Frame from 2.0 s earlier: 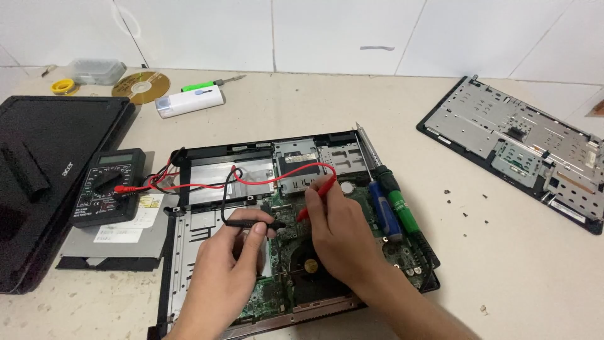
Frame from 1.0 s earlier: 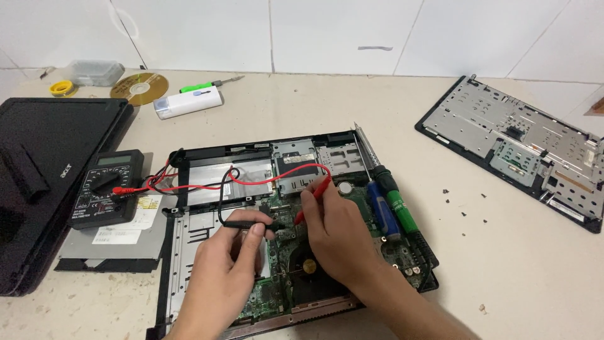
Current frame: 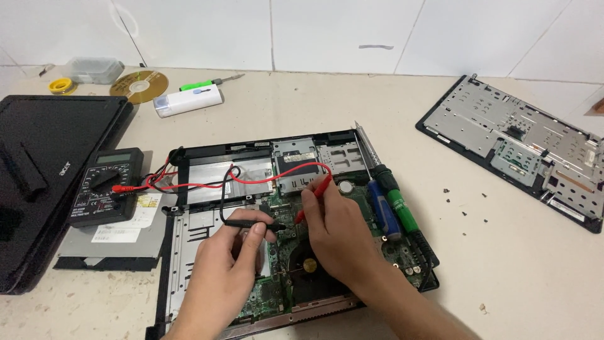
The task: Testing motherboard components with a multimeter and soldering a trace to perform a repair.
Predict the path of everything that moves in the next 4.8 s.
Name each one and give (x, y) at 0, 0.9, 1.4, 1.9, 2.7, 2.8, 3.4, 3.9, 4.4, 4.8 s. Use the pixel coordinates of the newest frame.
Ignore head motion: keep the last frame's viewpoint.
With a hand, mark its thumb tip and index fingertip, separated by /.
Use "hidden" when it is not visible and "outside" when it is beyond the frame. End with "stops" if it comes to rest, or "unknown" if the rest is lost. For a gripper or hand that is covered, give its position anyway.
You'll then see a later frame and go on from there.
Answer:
red multimeter probe: (312, 200) (312, 198) (312, 200) (312, 201) (314, 201) (313, 201) (312, 206) (324, 213) (340, 215) (319, 218)
black multimeter probe: (254, 225) (254, 224) (253, 224) (253, 224) (255, 225) (254, 225) (238, 226) (243, 234) (261, 244) (252, 235)
left hand: (260, 226)/(273, 227) (259, 226)/(272, 225) (258, 225)/(272, 224) (258, 225)/(271, 224) (259, 227)/(272, 226) (259, 225)/(272, 226) (243, 222)/(259, 228) (252, 232)/(268, 229) (273, 244)/(290, 235) (256, 235)/(274, 231)
right hand: (305, 192)/(304, 203) (307, 192)/(304, 202) (306, 191)/(305, 200) (307, 192)/(305, 199) (306, 192)/(306, 202) (305, 193)/(306, 205) (295, 199)/(307, 213) (312, 194)/(322, 219) (324, 200)/(330, 225) (304, 201)/(312, 224)

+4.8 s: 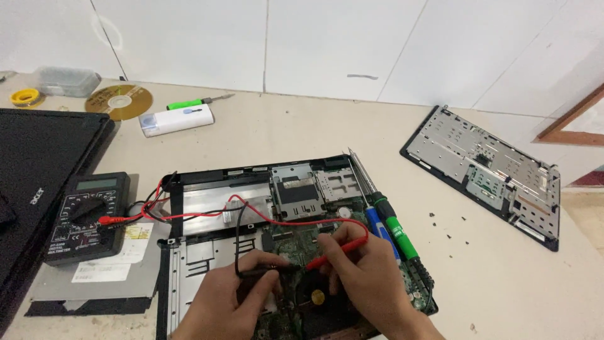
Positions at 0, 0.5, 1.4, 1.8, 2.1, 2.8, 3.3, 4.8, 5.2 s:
red multimeter probe: (337, 253) (338, 253) (332, 265) (332, 263) stops
left hand: (273, 272)/(288, 266) (278, 280)/(286, 278) (279, 281)/(287, 278) (279, 283)/(289, 280) (280, 284)/(289, 279) (280, 285)/(288, 279) (280, 287)/(286, 282) (276, 278)/(278, 286) (276, 278)/(278, 288)
right hand: (321, 236)/(330, 259) (327, 232)/(339, 261) (314, 254)/(327, 270) (316, 248)/(324, 269) (317, 248)/(325, 268) (317, 248)/(327, 271) (316, 247)/(324, 268) stops

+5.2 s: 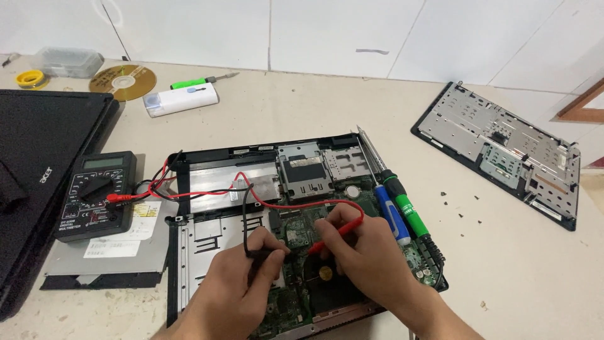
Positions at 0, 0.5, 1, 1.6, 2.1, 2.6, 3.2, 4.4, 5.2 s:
red multimeter probe: (336, 234) (337, 235) (336, 234) (336, 234) (335, 235) (336, 235) (336, 235) (264, 254) (263, 254)
black multimeter probe: (267, 252) (268, 253) (268, 253) (268, 253) (268, 253) (268, 254) (268, 254) (261, 262) (258, 261)
green-handled soldering iron: (397, 192) (397, 192) (397, 192) (397, 192) (397, 192) (397, 192) (397, 192) (391, 180) (414, 174)
left hand: (282, 252)/(283, 262) (283, 252)/(283, 263) (283, 253)/(283, 264) (283, 252)/(282, 265) (282, 254)/(283, 262) (282, 253)/(282, 263) (282, 252)/(279, 265) (273, 245)/(272, 251) (271, 245)/(270, 254)
right hand: (319, 223)/(329, 241) (319, 222)/(328, 240) (318, 221)/(329, 239) (319, 223)/(326, 240) (319, 221)/(328, 240) (319, 223)/(331, 242) (319, 222)/(328, 241) (396, 195)/(385, 185) (428, 181)/(404, 165)

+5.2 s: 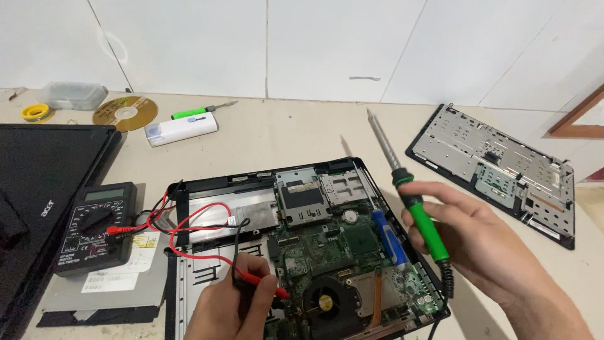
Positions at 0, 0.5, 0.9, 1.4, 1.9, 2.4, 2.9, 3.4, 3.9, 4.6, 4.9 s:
red multimeter probe: (261, 284) (263, 286) (246, 263) (228, 254) (232, 259) stops
black multimeter probe: (257, 292) (258, 294) (243, 272) (224, 263) (225, 266) stops
green-handled soldering iron: (411, 198) (487, 181) (469, 183) (416, 245) (412, 247) (405, 247) (405, 247) (405, 250) (405, 251) (406, 247) (410, 245)
left hand: (270, 275)/(269, 285) (270, 275)/(268, 285) (253, 256)/(260, 263) (230, 246)/(242, 258) (233, 250)/(249, 265) (237, 250)/(246, 264) (237, 252)/(247, 263) (238, 251)/(245, 262) (238, 250)/(246, 263) (236, 251)/(245, 268) (238, 251)/(247, 259)
right hand: (424, 207)/(400, 191) (450, 189)/(501, 171) (482, 176)/(447, 154) (421, 203)/(374, 238) (397, 217)/(419, 250) (389, 218)/(406, 250) (391, 218)/(408, 249) (389, 221)/(407, 254) (390, 222)/(411, 253) (394, 219)/(413, 251) (400, 215)/(422, 250)

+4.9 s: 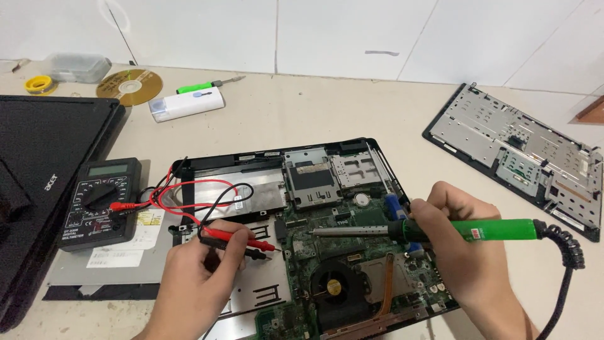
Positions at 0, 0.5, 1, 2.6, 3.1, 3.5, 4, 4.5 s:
red multimeter probe: (239, 240) (234, 235) (165, 207) (186, 222) stops
black multimeter probe: (233, 247) (229, 244) (159, 214) (187, 190) stops
left hand: (243, 231)/(252, 241) (239, 230)/(231, 279) (170, 207)/(173, 212) unknown
right hand: (417, 199)/(441, 237) (413, 202)/(435, 238) (412, 207)/(431, 239) (422, 203)/(422, 235) (426, 200)/(430, 238) (434, 197)/(432, 234) (436, 198)/(440, 239) (439, 197)/(439, 235)

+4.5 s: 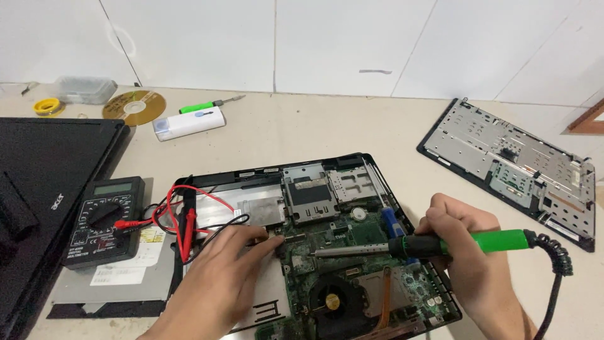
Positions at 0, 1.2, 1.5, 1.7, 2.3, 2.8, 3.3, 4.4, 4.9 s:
left hand: (254, 270)/(280, 237) (265, 257)/(277, 236) stops
right hand: (430, 209)/(432, 245) (427, 216)/(436, 254) (426, 216)/(435, 254) (427, 218)/(435, 256) (432, 210)/(427, 255) (430, 215)/(437, 259) (429, 217)/(434, 261) (427, 211)/(423, 252) (428, 215)/(436, 255)

